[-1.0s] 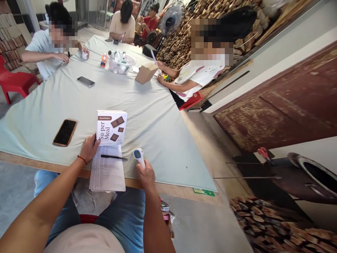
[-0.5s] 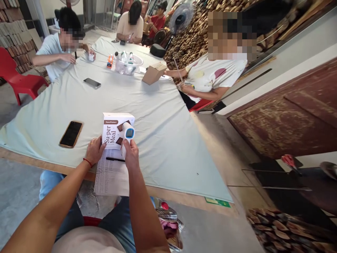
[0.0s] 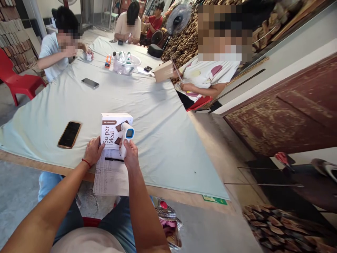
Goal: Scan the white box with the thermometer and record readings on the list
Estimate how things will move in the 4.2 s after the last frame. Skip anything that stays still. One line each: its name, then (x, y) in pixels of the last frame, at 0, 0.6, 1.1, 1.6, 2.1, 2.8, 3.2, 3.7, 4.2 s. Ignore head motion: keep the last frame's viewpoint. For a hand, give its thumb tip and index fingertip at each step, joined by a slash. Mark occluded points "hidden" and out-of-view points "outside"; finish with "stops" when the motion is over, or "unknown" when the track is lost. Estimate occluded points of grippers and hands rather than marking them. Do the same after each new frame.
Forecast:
white and blue infrared thermometer: (126, 136) (155, 149) (159, 157) (146, 160) (149, 166) stops
black pen: (114, 160) (114, 160) (114, 160) (114, 160) (114, 160) (115, 157) (114, 157) (114, 157) (125, 151)
left hand: (103, 144)/(102, 137) (101, 143)/(100, 137) (101, 143)/(100, 138) (103, 147)/(100, 138) (103, 149)/(100, 138) (104, 144)/(101, 132) (100, 141)/(99, 133) (86, 167)/(88, 157) (86, 168)/(88, 158)
right hand: (125, 140)/(122, 142) (147, 155)/(146, 153) (152, 163)/(153, 157) (145, 165)/(148, 157) (124, 161)/(120, 155) (123, 160)/(120, 157) (123, 160)/(120, 157) (123, 160)/(120, 157) (130, 158)/(127, 157)

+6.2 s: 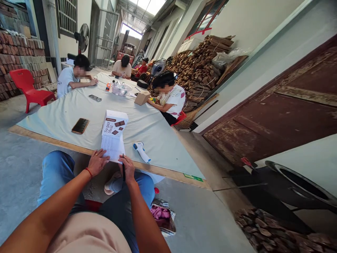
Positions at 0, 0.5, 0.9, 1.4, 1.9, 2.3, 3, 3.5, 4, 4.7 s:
black pen: (124, 171) (127, 166) (131, 170) (131, 171) (131, 169) (130, 168) stops
printed paper list: (112, 148) (113, 146) (114, 148) (115, 147) (116, 145) (117, 145) (116, 153) stops
left hand: (107, 161)/(110, 159) (100, 135)/(100, 136) (100, 125)/(100, 130) (103, 125)/(103, 128) (105, 125)/(104, 129) (104, 127)/(103, 129) (105, 122)/(107, 120) (107, 126)/(108, 121) (111, 125)/(112, 120) (113, 126)/(113, 124)
right hand: (120, 162)/(117, 161) (123, 161)/(118, 159) (125, 163)/(122, 160) (125, 164)/(122, 160) (127, 162)/(124, 158) (126, 161)/(123, 156) (125, 169)/(124, 163) stops

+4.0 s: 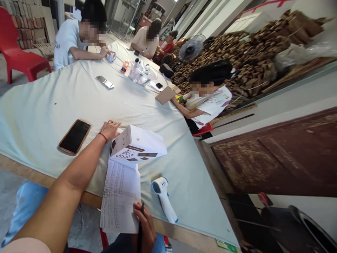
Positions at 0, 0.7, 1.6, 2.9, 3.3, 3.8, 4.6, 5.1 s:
black pen: (140, 228) (141, 227) (142, 229) (147, 211) (150, 210) (162, 198) (143, 181) (145, 181)
printed paper list: (122, 197) (122, 195) (122, 196) (125, 176) (133, 178) stops
left hand: (120, 132)/(123, 124) (122, 134)/(122, 129) (121, 133)/(120, 136) unknown
right hand: (135, 223)/(134, 210) (134, 222)/(134, 210) (137, 221)/(135, 211) (139, 194)/(141, 186) (149, 193)/(146, 183) (144, 183)/(141, 179) (129, 176)/(128, 178) (130, 177)/(129, 178)

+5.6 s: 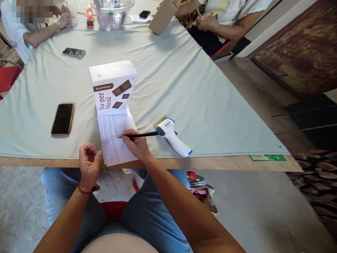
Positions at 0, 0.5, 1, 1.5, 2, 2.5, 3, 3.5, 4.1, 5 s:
left hand: (101, 152)/(94, 147) (115, 158)/(107, 142) (115, 163)/(110, 149) (114, 164)/(116, 157) (117, 154)/(120, 147) stops

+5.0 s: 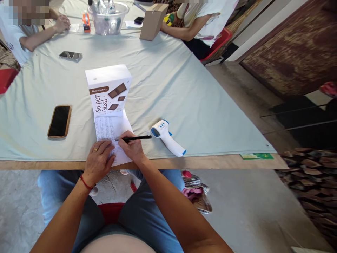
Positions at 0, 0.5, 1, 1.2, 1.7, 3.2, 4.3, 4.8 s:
white and blue infrared thermometer: (167, 138) (167, 138) (167, 138) (167, 138) (167, 138) (119, 107) (119, 96) (118, 95)
black pen: (134, 138) (133, 138) (134, 138) (134, 138) (132, 142) (123, 137) stops
left hand: (114, 154)/(116, 147) (114, 155)/(116, 148) (114, 155)/(117, 147) (114, 155)/(116, 148) (112, 155)/(115, 149) (97, 107)/(90, 97) (96, 105)/(96, 103) (97, 105)/(96, 103)
right hand: (120, 140)/(121, 141) (120, 140)/(121, 142) (120, 139)/(122, 141) (120, 140)/(122, 142) (135, 132)/(130, 126) (116, 117)/(116, 119) (114, 101)/(113, 105) (112, 99)/(113, 105)

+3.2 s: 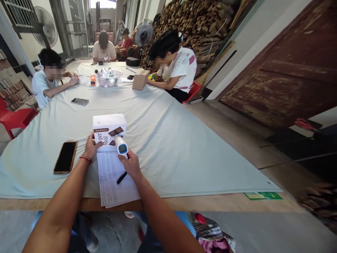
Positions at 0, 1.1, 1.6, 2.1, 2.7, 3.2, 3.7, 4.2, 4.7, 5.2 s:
white and blue infrared thermometer: (122, 146) (121, 138) (121, 138) (121, 137) (164, 159) (156, 161) (168, 172) stops
white Super Meal box: (109, 131) (111, 134) (110, 134) (110, 134) (112, 133) (114, 138) (112, 140) (113, 137) stops
black pen: (122, 177) (122, 177) (122, 177) (122, 177) (122, 177) (122, 177) (122, 179) (130, 187) (128, 185) (133, 181)
left hand: (103, 143)/(97, 134) (103, 142)/(102, 139) (103, 142)/(102, 140) (103, 142)/(102, 140) (104, 140)/(102, 137) (106, 148)/(103, 139) (105, 158)/(96, 143) (117, 197)/(120, 189) (117, 196)/(120, 187) (117, 194)/(119, 185)
right hand: (119, 155)/(120, 156) (117, 141)/(116, 144) (116, 140)/(117, 144) (115, 140)/(116, 144) (157, 163)/(154, 165) (152, 168)/(152, 160) (135, 167)/(133, 168) (123, 178)/(124, 177) (120, 180)/(120, 180) (120, 178)/(120, 179)

